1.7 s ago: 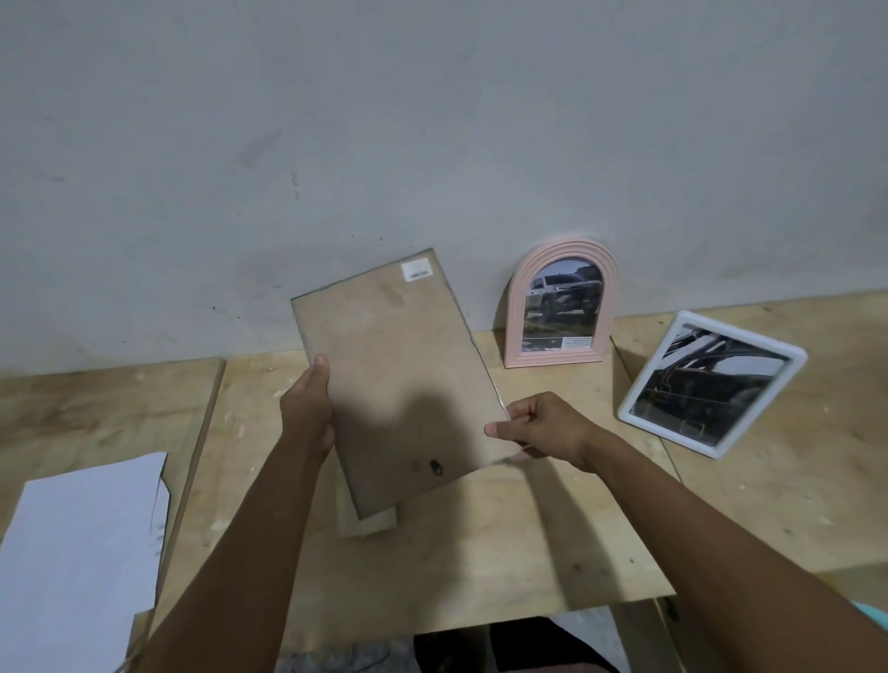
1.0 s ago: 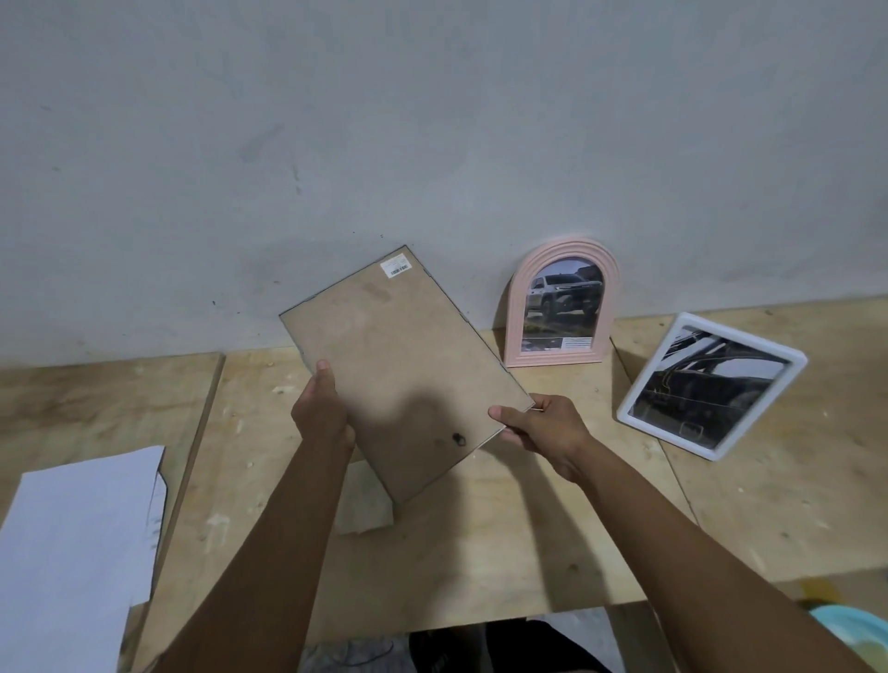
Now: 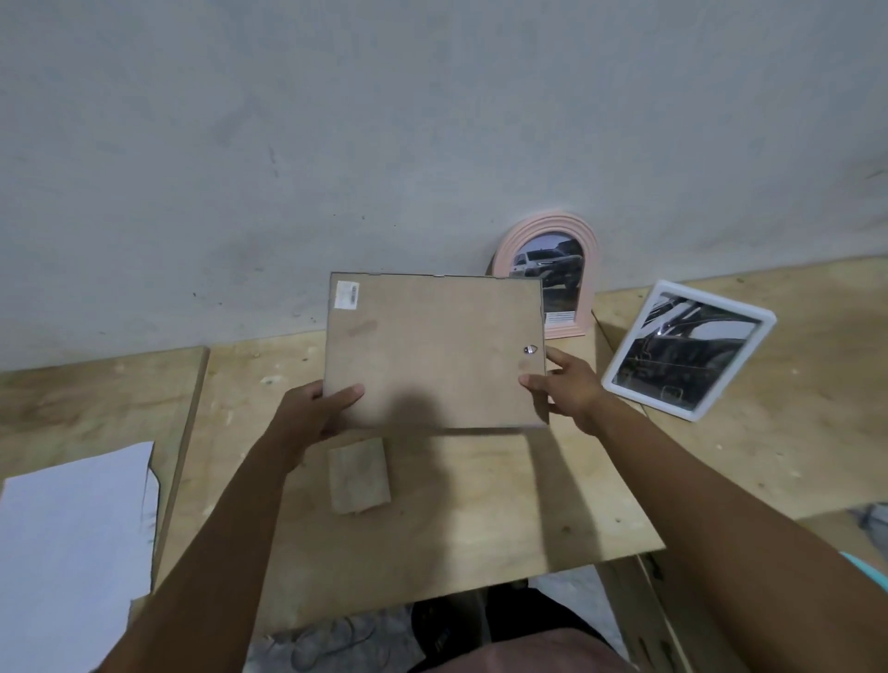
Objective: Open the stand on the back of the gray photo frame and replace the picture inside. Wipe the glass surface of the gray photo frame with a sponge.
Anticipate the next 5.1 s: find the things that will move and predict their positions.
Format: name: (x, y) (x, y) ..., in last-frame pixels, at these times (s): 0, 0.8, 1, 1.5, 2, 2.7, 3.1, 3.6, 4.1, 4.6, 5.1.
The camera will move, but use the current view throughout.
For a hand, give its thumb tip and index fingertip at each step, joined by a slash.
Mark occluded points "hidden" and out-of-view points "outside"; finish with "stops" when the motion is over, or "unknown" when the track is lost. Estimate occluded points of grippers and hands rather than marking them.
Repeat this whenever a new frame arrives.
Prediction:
gray photo frame: (436, 352) (406, 328) (413, 334) (436, 351) (438, 354) (290, 353) (148, 431) (226, 442) (340, 379) (396, 356) (399, 357)
beige sponge cloth: (359, 475) (359, 475) (359, 475) (359, 475) (359, 475) (359, 475) (359, 475) (362, 380) (364, 260) (328, 277) (356, 371)
left hand: (360, 388)/(356, 389) (356, 372)/(358, 359) (364, 379)/(365, 369) (372, 393)/(352, 412) (385, 402)/(374, 418) (210, 353)/(261, 368) outside/(47, 451) (67, 426)/(138, 422) (217, 319)/(269, 341) (294, 268)/(334, 281) (299, 268)/(328, 303)
right hand: (520, 381)/(522, 354) (433, 403)/(442, 404) (438, 408)/(445, 409) (495, 406)/(485, 382) (496, 389)/(493, 383) (328, 428)/(323, 407) (378, 484)/(368, 443) (358, 473)/(363, 456) (386, 279)/(368, 257) (353, 294)/(336, 250) (369, 397)/(339, 354)

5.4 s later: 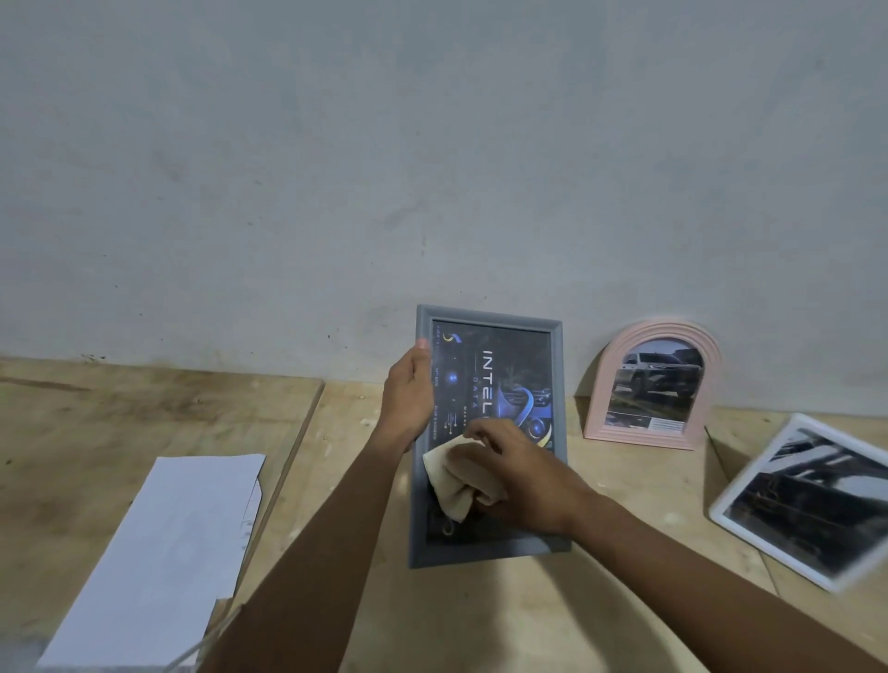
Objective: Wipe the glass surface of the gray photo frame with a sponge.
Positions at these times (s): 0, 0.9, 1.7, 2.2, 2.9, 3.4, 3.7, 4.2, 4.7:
gray photo frame: (491, 432) (469, 452) (480, 459) (468, 449) (463, 394) (461, 408) (467, 420) stops
beige sponge cloth: (461, 476) (458, 487) (448, 385) (428, 458) (427, 417) (429, 473) (465, 407) (497, 340) (474, 458)
left hand: (423, 340)/(436, 366) (394, 361)/(419, 382) (396, 368)/(425, 382) (379, 365)/(410, 399) (394, 397)/(413, 408) (399, 397)/(420, 412) (405, 404)/(416, 436) (418, 408)/(424, 433) (417, 402)/(410, 435)
right hand: (479, 497)/(458, 445) (456, 451)/(464, 455) (457, 448)/(434, 409) (441, 513)/(409, 485) (411, 497)/(408, 429) (443, 520)/(409, 487) (500, 416)/(476, 388) (517, 389)/(482, 348) (494, 512)/(460, 470)

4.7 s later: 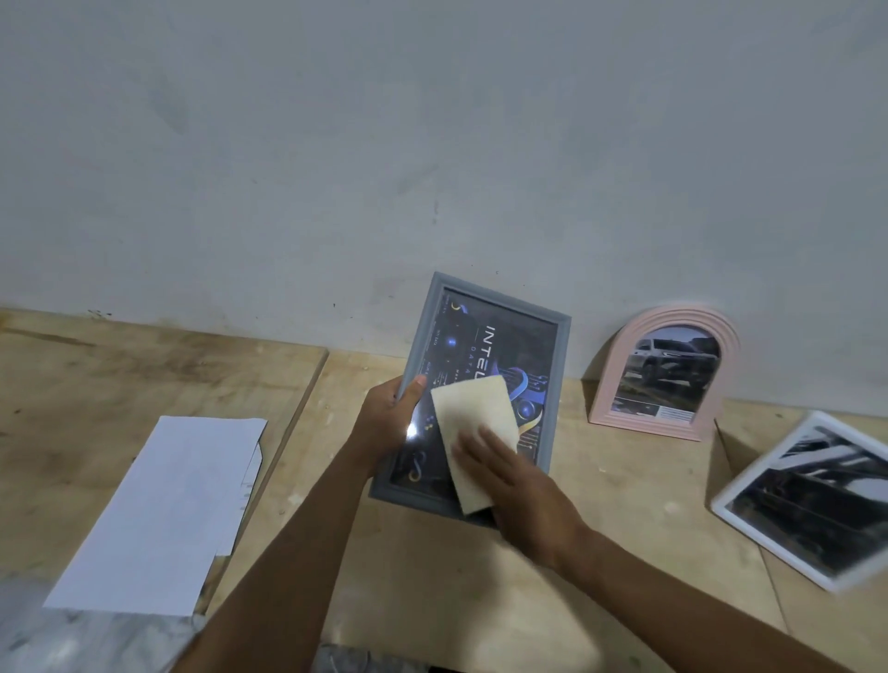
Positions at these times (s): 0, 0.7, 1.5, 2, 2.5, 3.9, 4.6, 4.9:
gray photo frame: (477, 397) (479, 345) (471, 389) (478, 402) (496, 375) (475, 409) (481, 409) (483, 437)
beige sponge cloth: (476, 437) (452, 410) (597, 331) (600, 369) (556, 389) (629, 370) (444, 473) (446, 335)
left hand: (421, 376)/(412, 410) (404, 386)/(429, 387) (375, 385)/(395, 382) (357, 373)/(396, 394) (377, 330)/(407, 362) (369, 353)/(394, 379) (372, 341)/(400, 366) (373, 357)/(410, 381)
right hand: (493, 492)/(461, 448) (464, 466)/(431, 413) (568, 376)/(584, 332) (599, 396)/(600, 359) (547, 444)/(545, 379) (632, 400)/(648, 366) (467, 502)/(433, 468) (432, 347)/(442, 319)

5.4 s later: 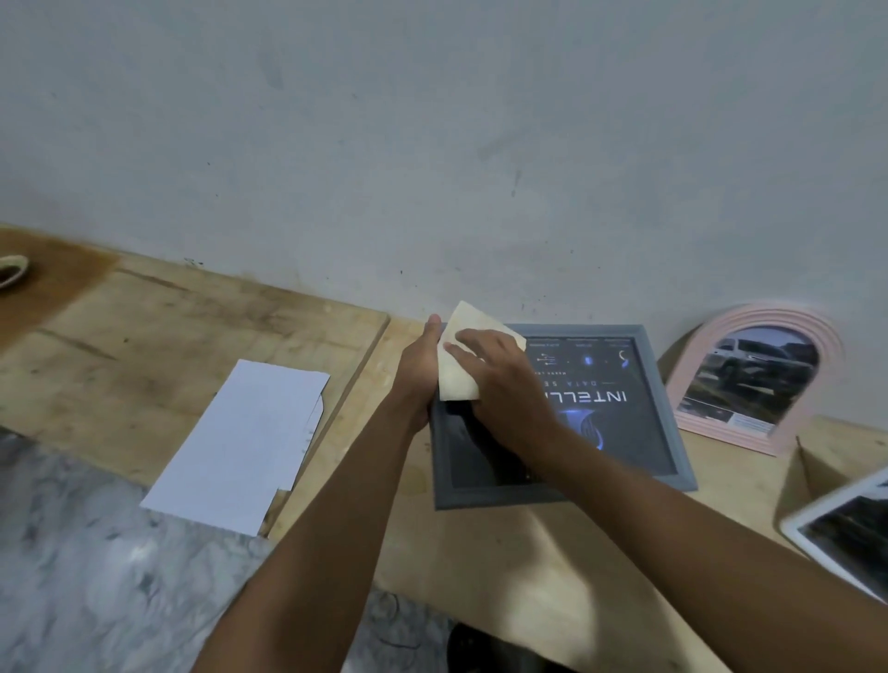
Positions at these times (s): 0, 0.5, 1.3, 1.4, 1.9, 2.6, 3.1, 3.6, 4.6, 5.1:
gray photo frame: (552, 409) (545, 409) (539, 384) (541, 391) (542, 373) (502, 375) (476, 349) (457, 341) (470, 336) (434, 350)
beige sponge cloth: (472, 350) (471, 423) (460, 422) (462, 428) (506, 414) (477, 403) (484, 400) (468, 449) (511, 425) (448, 402)
left hand: (436, 317)/(464, 341) (436, 318)/(462, 346) (431, 338)/(455, 360) (435, 343)/(460, 365) (446, 325)/(468, 351) (386, 330)/(410, 347) (404, 329)/(432, 356) (392, 314)/(417, 339) (419, 327)/(440, 357) (398, 360)/(413, 398)
right hand: (464, 389)/(455, 351) (482, 468)/(447, 423) (474, 448)/(439, 421) (475, 456)/(442, 428) (517, 448)/(491, 410) (477, 425)/(466, 400) (475, 441)/(467, 400) (494, 471)/(457, 451) (522, 455)/(509, 426) (453, 430)/(454, 401)

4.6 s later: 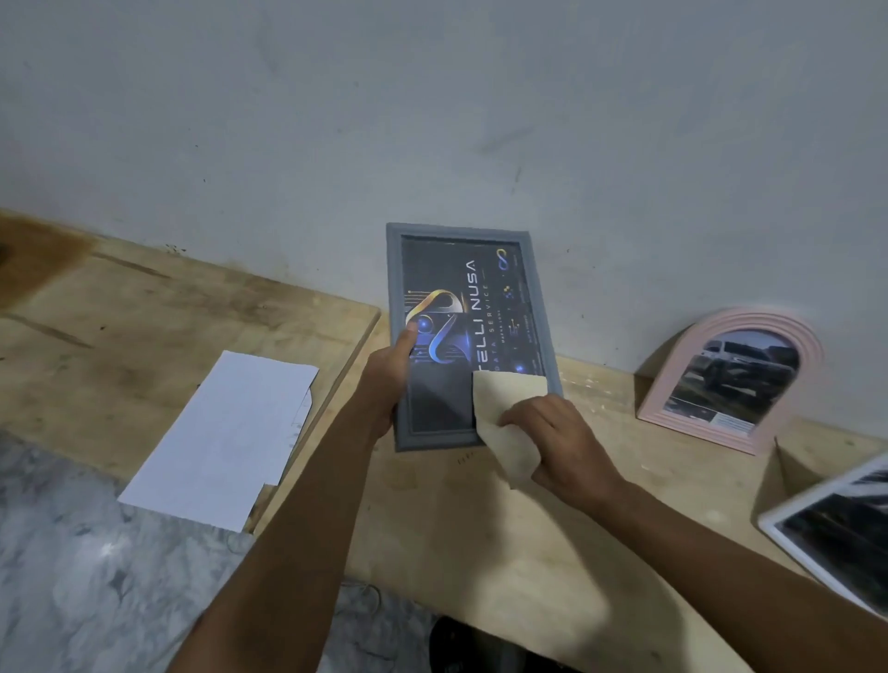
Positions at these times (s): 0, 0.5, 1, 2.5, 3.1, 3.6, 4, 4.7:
gray photo frame: (469, 333) (433, 345) (549, 414) (492, 490) (494, 528) (506, 538) (524, 546) (517, 500)
beige sponge cloth: (508, 422) (445, 398) (478, 476) (589, 491) (451, 429) (440, 502) (454, 452) (395, 587)
left hand: (418, 322)/(438, 353) (397, 355)/(412, 394) (417, 379)/(437, 408) (388, 381)/(377, 432) (411, 412)/(417, 454) (414, 415)/(399, 465) (423, 417)/(451, 447) (405, 379)/(426, 412)
right hand: (518, 452)/(505, 423) (450, 427)/(451, 397) (498, 521)/(470, 474) (580, 511)/(586, 480) (447, 461)/(430, 410) (420, 515)/(439, 467) (473, 468)/(448, 427) (406, 593)/(387, 549)

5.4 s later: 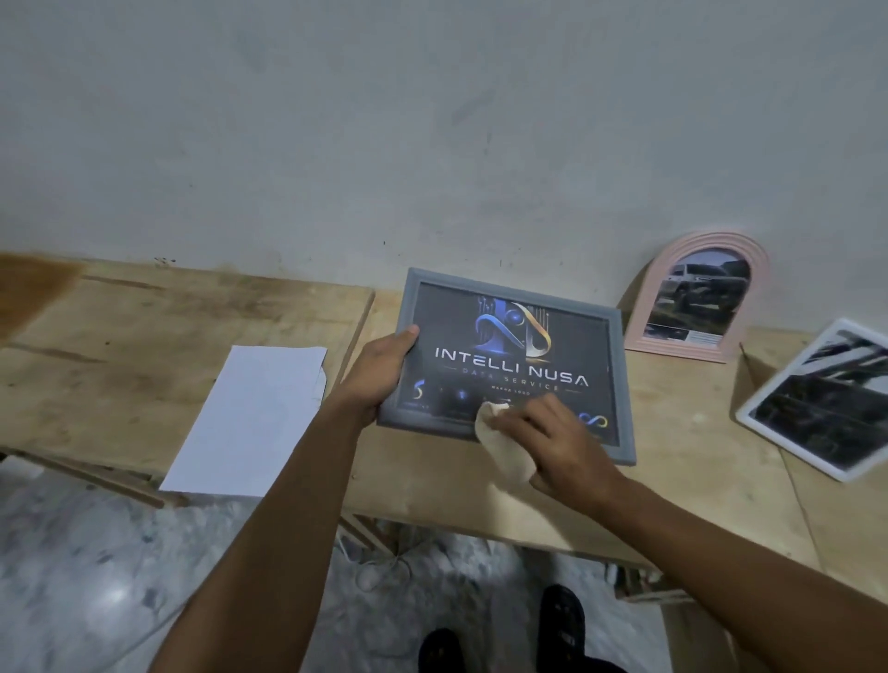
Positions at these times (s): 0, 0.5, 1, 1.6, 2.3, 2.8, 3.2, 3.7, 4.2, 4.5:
gray photo frame: (509, 361) (467, 335) (448, 345) (454, 328) (461, 339) (471, 335) (485, 340) (508, 364) (402, 336) (375, 335)
beige sponge cloth: (504, 441) (447, 383) (508, 453) (465, 455) (535, 421) (532, 356) (544, 362) (529, 326) (552, 415) (536, 430)
left hand: (415, 330)/(431, 348) (397, 324)/(428, 350) (365, 329)/(388, 344) (398, 341)/(412, 354) (407, 336)/(419, 341) (415, 333)/(424, 342) (433, 335)/(440, 351) (444, 355)/(459, 364) (369, 345)/(379, 356) (348, 350)/(347, 354)
right hand: (519, 445)/(497, 412) (464, 396)/(442, 363) (508, 469)/(499, 425) (480, 447)/(458, 425) (563, 435)/(544, 414) (558, 377)/(546, 358) (564, 382)/(557, 362) (545, 353)/(536, 319) (556, 423)/(546, 417) (537, 438)/(537, 435)

